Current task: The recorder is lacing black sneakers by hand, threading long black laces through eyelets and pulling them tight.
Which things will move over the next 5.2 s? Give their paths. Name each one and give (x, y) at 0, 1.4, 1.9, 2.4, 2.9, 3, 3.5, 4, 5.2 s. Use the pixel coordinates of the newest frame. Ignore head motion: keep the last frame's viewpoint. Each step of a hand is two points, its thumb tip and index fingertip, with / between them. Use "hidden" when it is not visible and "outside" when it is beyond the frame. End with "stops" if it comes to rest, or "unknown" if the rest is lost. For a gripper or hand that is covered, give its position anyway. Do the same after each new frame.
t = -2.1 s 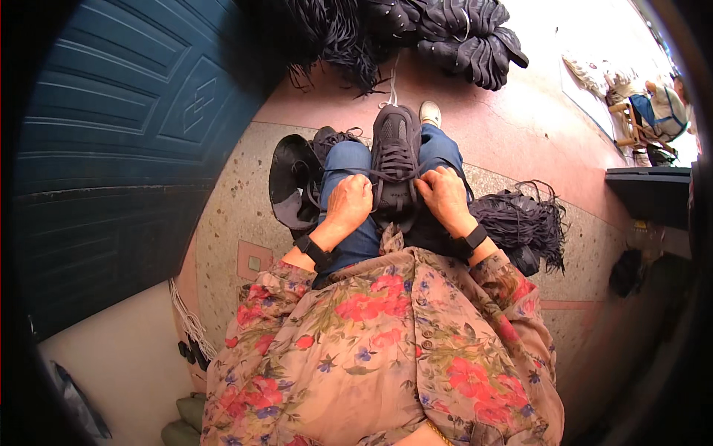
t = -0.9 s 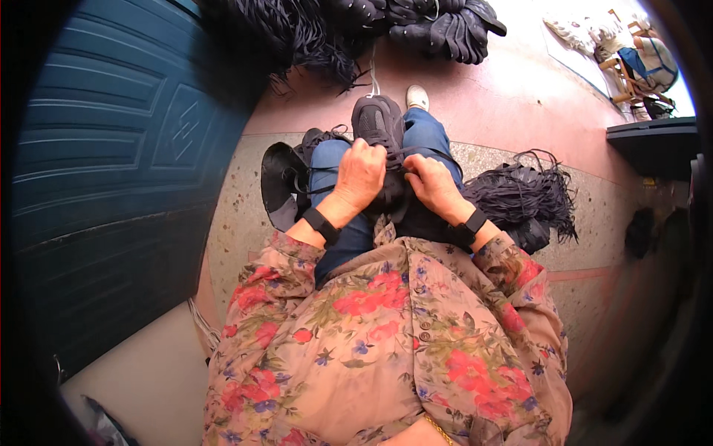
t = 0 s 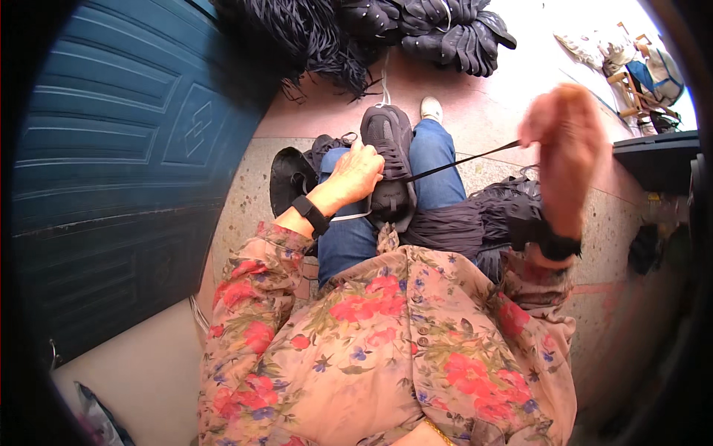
long black shoelace: (418, 176) (383, 165) (392, 171) (394, 178) (405, 173) (398, 172) (380, 178) (385, 173) (388, 169)
left hand: (379, 176)/(376, 172) (375, 166)/(373, 157) (315, 113)/(327, 117) (362, 167)/(357, 157) (402, 153)/(400, 147) (389, 136)/(390, 128) (305, 160)/(311, 160) (364, 194)/(360, 194) (373, 200)/(372, 194)
right hand: (564, 101)/(543, 97) (511, 66)/(510, 103) (534, 64)/(521, 73) (427, 189)/(426, 189) (425, 195)/(424, 192) (422, 192)/(421, 190) (412, 190)/(413, 187) (415, 185)/(421, 184) (416, 191)/(415, 189)

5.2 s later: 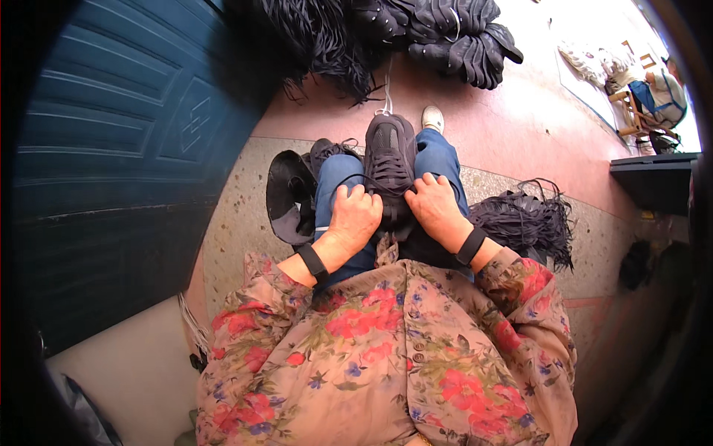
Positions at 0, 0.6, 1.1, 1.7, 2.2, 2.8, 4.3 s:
black sneaker upper: (291, 197) (291, 197) (294, 200) (354, 176) (357, 180) (348, 171) (402, 177)
left hand: (372, 210)/(372, 203) (347, 146)/(345, 140) (271, 189)/(262, 195) (317, 166)/(302, 177) (359, 189)/(336, 196) (316, 213)/(321, 220) (363, 240)/(373, 223)
right hand: (416, 203)/(415, 200) (414, 152)/(420, 136) (441, 228)/(442, 224) (441, 196)/(440, 202) (348, 250)/(357, 215) (345, 204)/(343, 201) (428, 165)/(425, 177)

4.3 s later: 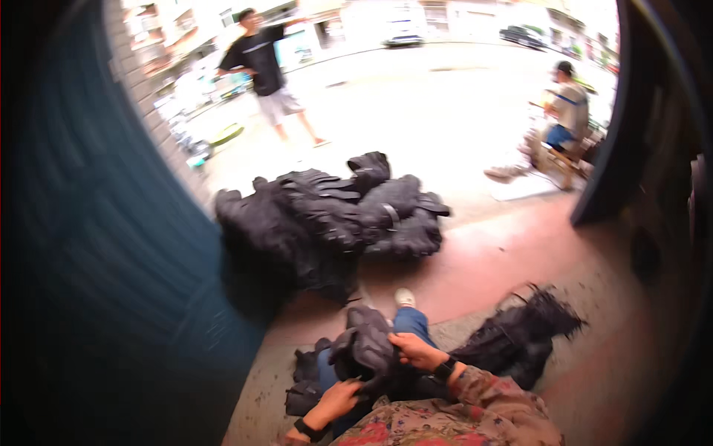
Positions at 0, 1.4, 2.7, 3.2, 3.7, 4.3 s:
long black shoelace: hidden hidden hidden hidden (379, 343) (469, 289)
left hand: (362, 400)/(365, 387) (374, 389)/(382, 378) (354, 375)/(344, 356) (358, 378)/(352, 366) (374, 361)/(373, 363) (359, 347)/(361, 345)
right hand: (388, 334)/(390, 343) (399, 351)/(399, 344) (364, 361)/(357, 353) (365, 373)/(365, 369) (384, 337)/(377, 341) (515, 210)/(510, 214)

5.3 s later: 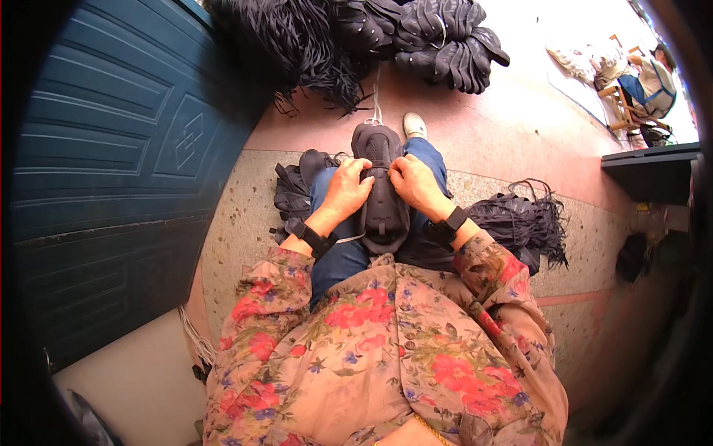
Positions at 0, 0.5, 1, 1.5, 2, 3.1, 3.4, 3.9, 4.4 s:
long black shoelace: (381, 167) (379, 170) (378, 171) (385, 174) (387, 179) (400, 170) (401, 171) (397, 173) (394, 168)
left hand: (369, 178)/(366, 164) (372, 180)/(369, 168) (374, 175)/(368, 168) (105, 248)/(109, 242) (110, 204)/(110, 200) (386, 166)/(388, 170) (383, 167)/(385, 170) unknown
right hand: (394, 170)/(396, 170) (387, 175)/(387, 172) (385, 177)/(380, 165) (577, 199)/(572, 190) (649, 216)/(651, 203) (418, 178)/(430, 178) (412, 190)/(412, 195) (408, 181)/(404, 184) (402, 166)/(405, 170)

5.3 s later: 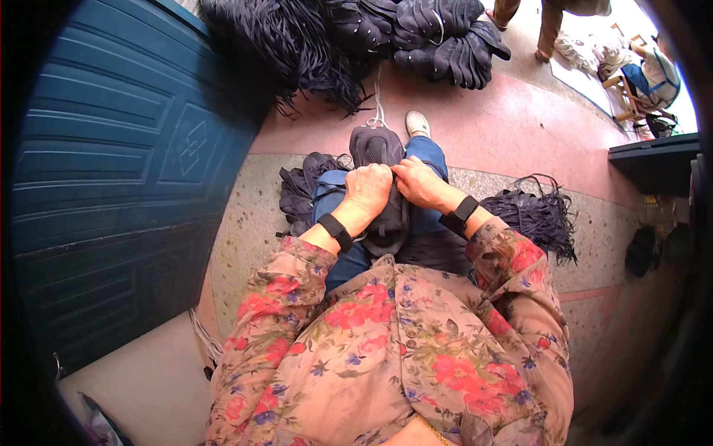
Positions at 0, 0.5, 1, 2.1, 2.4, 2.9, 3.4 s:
long black shoelace: (392, 168) (386, 169) (370, 166) (373, 173) (367, 170) (399, 178) (388, 162)
left hand: (387, 177)/(380, 177) (361, 186)/(366, 189) (360, 178)/(360, 180) (367, 180)/(363, 166) (363, 176)/(368, 167) (388, 190)/(389, 180) (383, 171)/(383, 170)
right hand: (398, 181)/(394, 174) (383, 231)/(379, 224) (376, 172)/(382, 165) (376, 178)/(382, 180) (373, 181)/(377, 179) (405, 190)/(410, 191) (395, 162)/(387, 163)

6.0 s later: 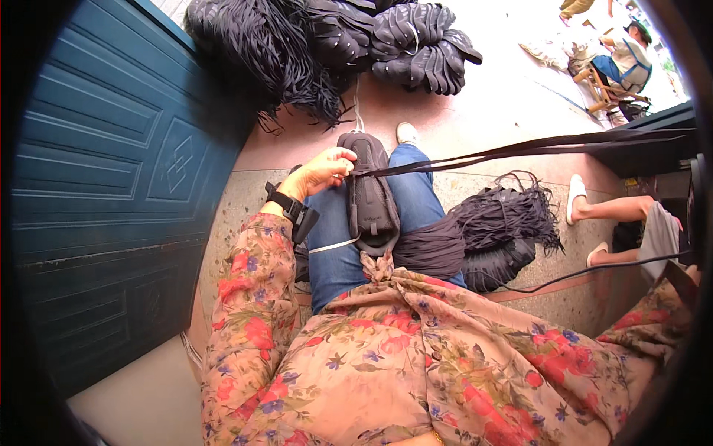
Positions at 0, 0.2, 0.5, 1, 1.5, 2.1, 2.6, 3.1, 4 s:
long black shoelace: (446, 163) (432, 173) (400, 180) (382, 188) (378, 183) (475, 115) outside (360, 183) (367, 175)
left hand: (351, 167)/(357, 159) (366, 154)/(364, 155) (386, 169)/(380, 163) (387, 167)/(373, 160) (363, 151)/(365, 151) (372, 130)/(375, 126) (357, 99)/(367, 110) (73, 244)/(76, 237) (344, 190)/(348, 188)

